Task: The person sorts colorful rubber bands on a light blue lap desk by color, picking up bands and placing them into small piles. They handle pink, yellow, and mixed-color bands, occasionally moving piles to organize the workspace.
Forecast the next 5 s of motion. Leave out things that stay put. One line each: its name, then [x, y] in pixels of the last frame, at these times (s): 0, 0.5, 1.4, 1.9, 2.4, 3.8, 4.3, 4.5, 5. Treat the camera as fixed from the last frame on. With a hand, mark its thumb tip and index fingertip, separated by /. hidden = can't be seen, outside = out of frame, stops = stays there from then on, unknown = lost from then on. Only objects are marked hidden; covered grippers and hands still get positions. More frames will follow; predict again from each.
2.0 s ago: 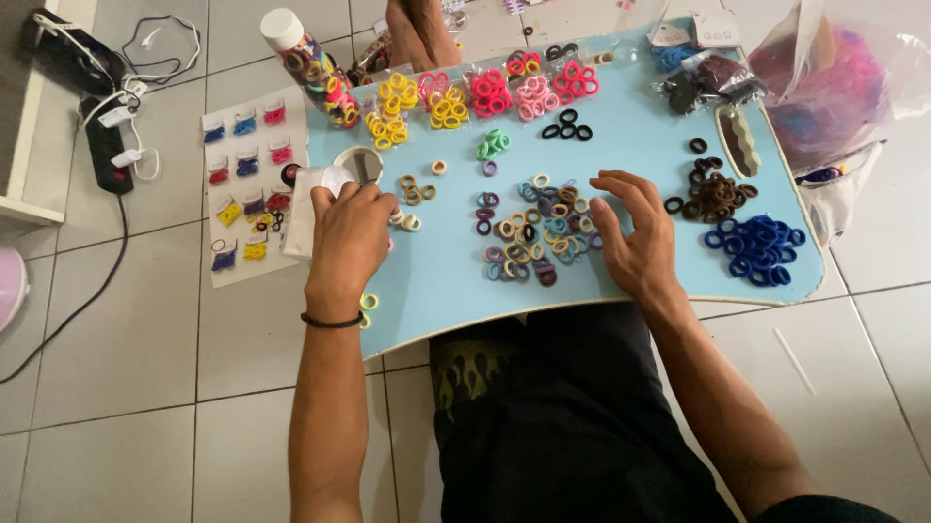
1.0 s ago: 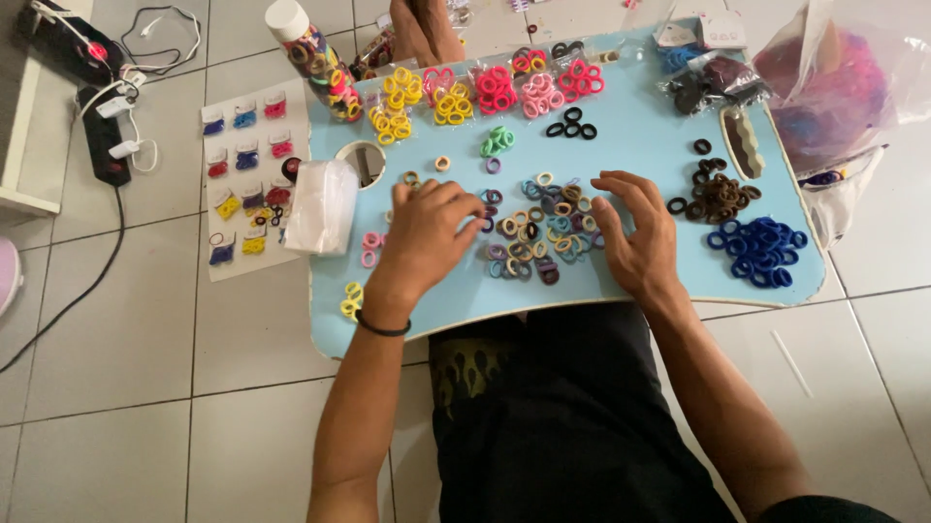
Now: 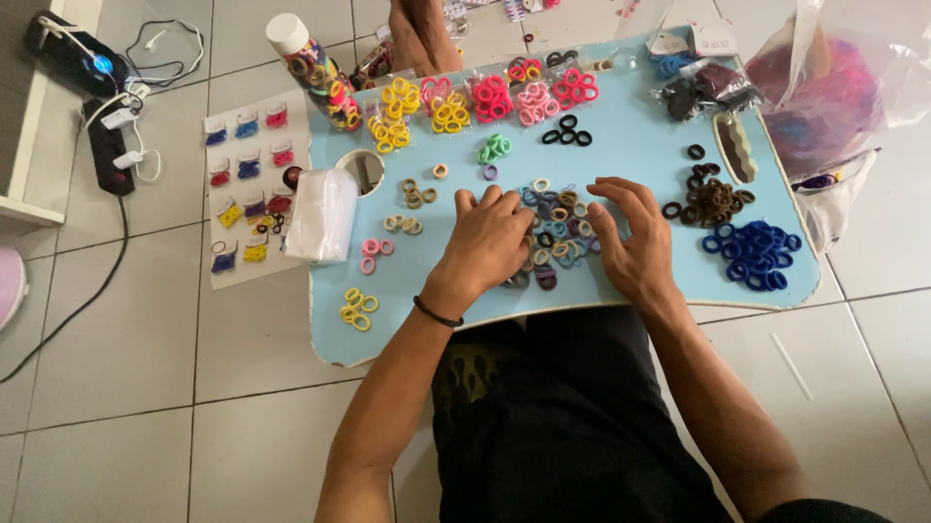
small bunch of cream hair bands: [521, 225] [529, 222] [392, 214] [403, 212] hidden hidden [400, 221] stops
left hand: [522, 237]/[519, 236] [519, 225]/[530, 215] [385, 209]/[393, 205] [395, 205]/[400, 208] [400, 207]/[397, 214] [393, 213]/[391, 222] [410, 246]/[411, 215] [403, 239]/[411, 218] [436, 227]/[441, 203]
right hand: [593, 203]/[592, 185] [562, 231]/[563, 197] [563, 225]/[565, 193] [564, 225]/[566, 193] [563, 225]/[566, 195] [563, 225]/[565, 195] [563, 225]/[565, 195] [564, 226]/[566, 196] [570, 221]/[569, 194]

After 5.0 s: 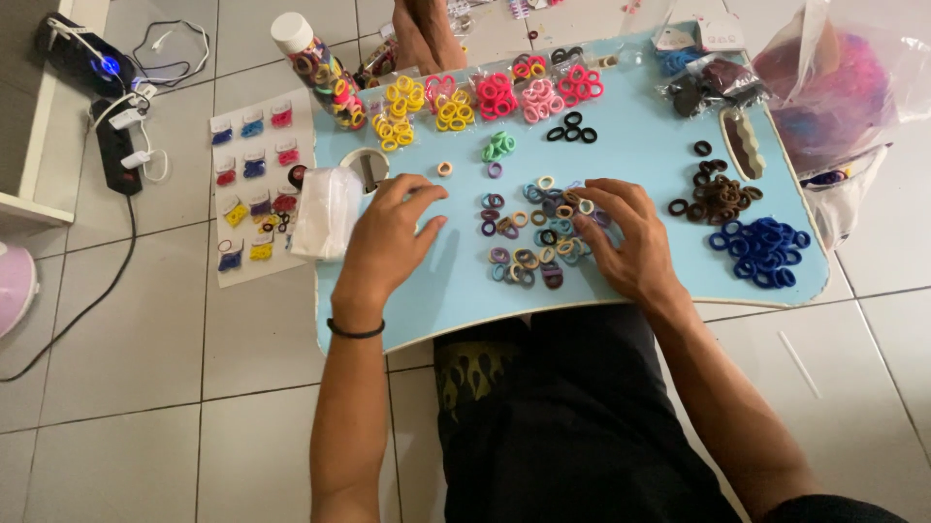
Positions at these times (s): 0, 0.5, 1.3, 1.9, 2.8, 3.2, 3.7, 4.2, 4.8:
left hand: [443, 224]/[448, 200] [537, 196]/[533, 192] [572, 186]/[562, 183] [538, 177]/[543, 180] [534, 184]/[540, 182] [579, 204]/[572, 201] [580, 210]/[580, 207] [570, 224]/[580, 221] [580, 227]/[581, 231]
right hand: [578, 217]/[578, 190] [641, 193]/[616, 180] [641, 192]/[617, 178] [637, 194]/[616, 180] [631, 196]/[612, 182] [630, 196]/[612, 182] [629, 197]/[613, 184] [633, 198]/[615, 183] [638, 197]/[619, 183]

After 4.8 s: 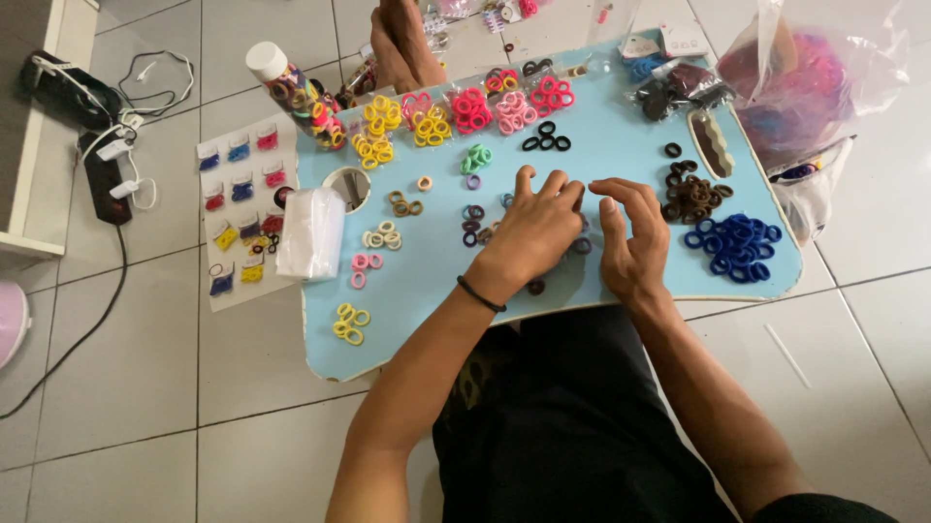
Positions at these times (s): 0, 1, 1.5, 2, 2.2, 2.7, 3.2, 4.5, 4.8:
small bunch of white hair bands: hidden [519, 195] hidden hidden hidden [367, 238] stops
left hand: [561, 230]/[562, 234] [520, 204]/[509, 203] [388, 258]/[383, 260] [378, 252]/[377, 251] [380, 254]/[376, 251] [487, 272]/[482, 262] [520, 264]/[517, 263] [492, 267]/[486, 266] [497, 249]/[488, 252]
right hand: [610, 198]/[591, 185] [608, 201]/[590, 189] [603, 202]/[584, 192] [600, 203]/[581, 192] [601, 204]/[582, 193] [601, 205]/[583, 193] [602, 204]/[584, 193] [600, 207]/[583, 195] [575, 223]/[571, 204]

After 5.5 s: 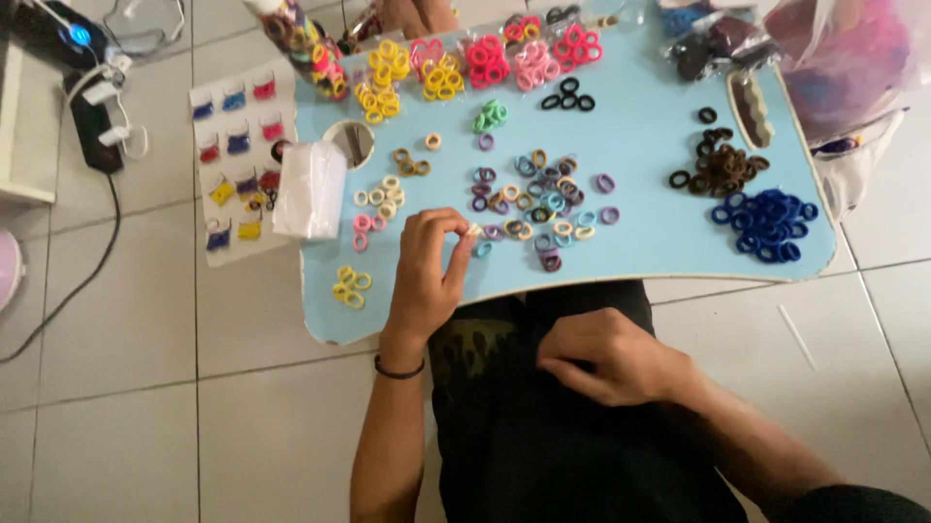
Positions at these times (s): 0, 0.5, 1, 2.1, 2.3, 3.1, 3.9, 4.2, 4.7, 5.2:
ivory hair bands: [474, 230] [466, 236] [468, 236] [492, 252] [385, 204] [380, 191] stops
left hand: [470, 233]/[468, 236] [462, 241]/[461, 244] [462, 236]/[463, 241] [492, 258]/[482, 246] [389, 211]/[386, 204] [367, 181]/[376, 168] [495, 192]/[485, 195] [510, 215]/[503, 216] [499, 247]/[505, 242] [492, 230]/[496, 228]
right hand: [542, 344]/[544, 349] [494, 291]/[479, 285] [520, 343]/[512, 343] [507, 258]/[501, 244] [521, 251]/[515, 231] [591, 203]/[587, 185] [615, 189]/[612, 177] stops

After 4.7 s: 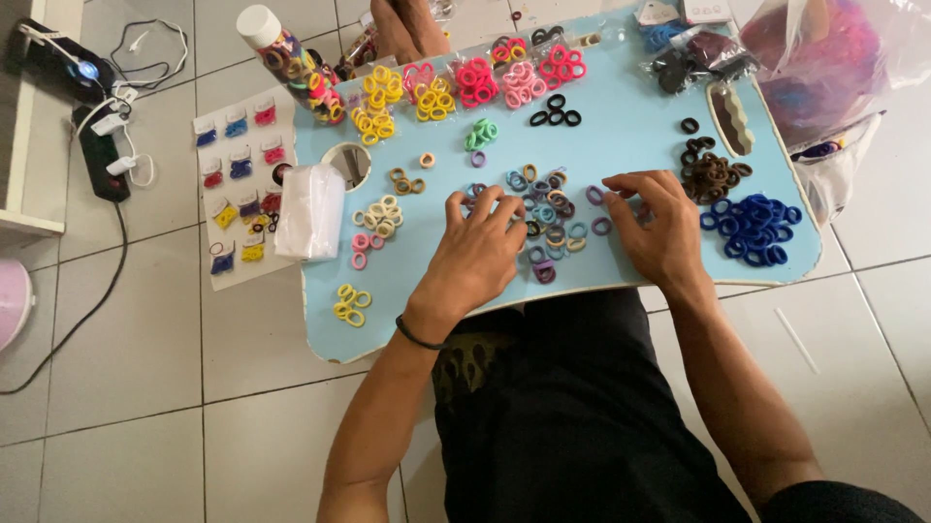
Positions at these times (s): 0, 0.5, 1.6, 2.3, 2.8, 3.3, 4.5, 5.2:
small bunch of peach hair bands: hidden hidden [550, 212] [535, 212] [494, 209] [484, 207] stops
left hand: [502, 253]/[507, 247] [495, 236]/[498, 234] [552, 219]/[541, 219] [535, 221]/[550, 220] [497, 212]/[501, 212] [485, 208]/[485, 208] [486, 198]/[483, 201] [499, 204]/[496, 199]
right hand: [612, 195]/[610, 183] [613, 195]/[610, 183] [608, 197]/[607, 184] [536, 225]/[544, 206] [563, 206]/[561, 197] [556, 192]/[569, 191] [519, 195]/[520, 188] [500, 211]/[505, 197]

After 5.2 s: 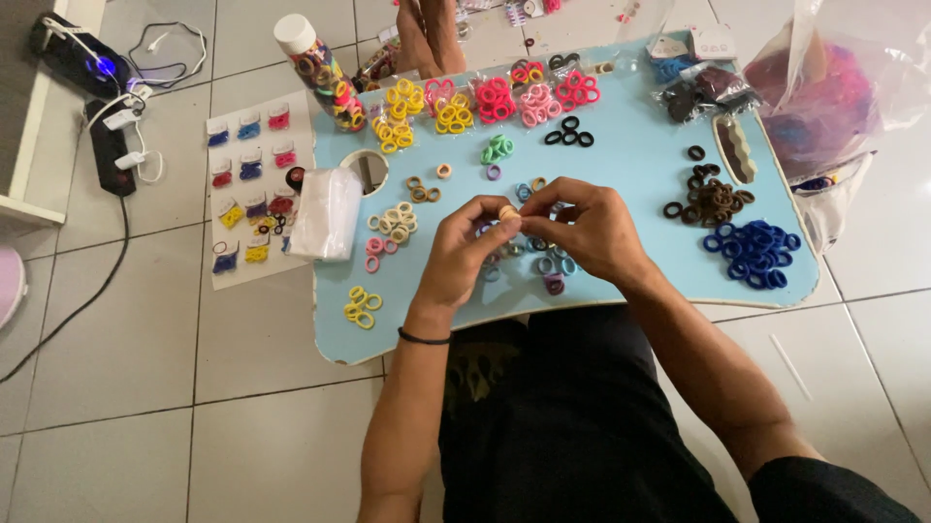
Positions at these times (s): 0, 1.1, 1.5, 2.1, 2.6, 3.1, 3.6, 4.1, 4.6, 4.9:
small bunch of peach hair bands: [509, 214] [450, 157] [457, 168] [451, 179] stops
olive-brown hair band: [537, 183] [537, 183] [537, 183] [533, 183] [576, 169] [619, 156] stops
brown hair band: hidden [505, 236] [505, 236] [505, 236] [505, 236] [505, 236] [505, 236] [499, 238] [624, 136] [630, 148]
left hand: [518, 217]/[515, 212] [452, 160]/[448, 153] [454, 168]/[453, 153] [455, 243]/[457, 232] [456, 246]/[457, 234] [456, 244]/[456, 235] [456, 245]/[456, 235] [459, 246]/[458, 237] stops
right hand: [517, 224]/[522, 210] [579, 195]/[579, 181] [582, 186]/[576, 180] [546, 184]/[545, 178] [596, 147]/[604, 148] [622, 154]/[622, 146] [522, 232]/[528, 232] [501, 239]/[504, 238] [620, 138]/[627, 136] [631, 150]/[637, 150]

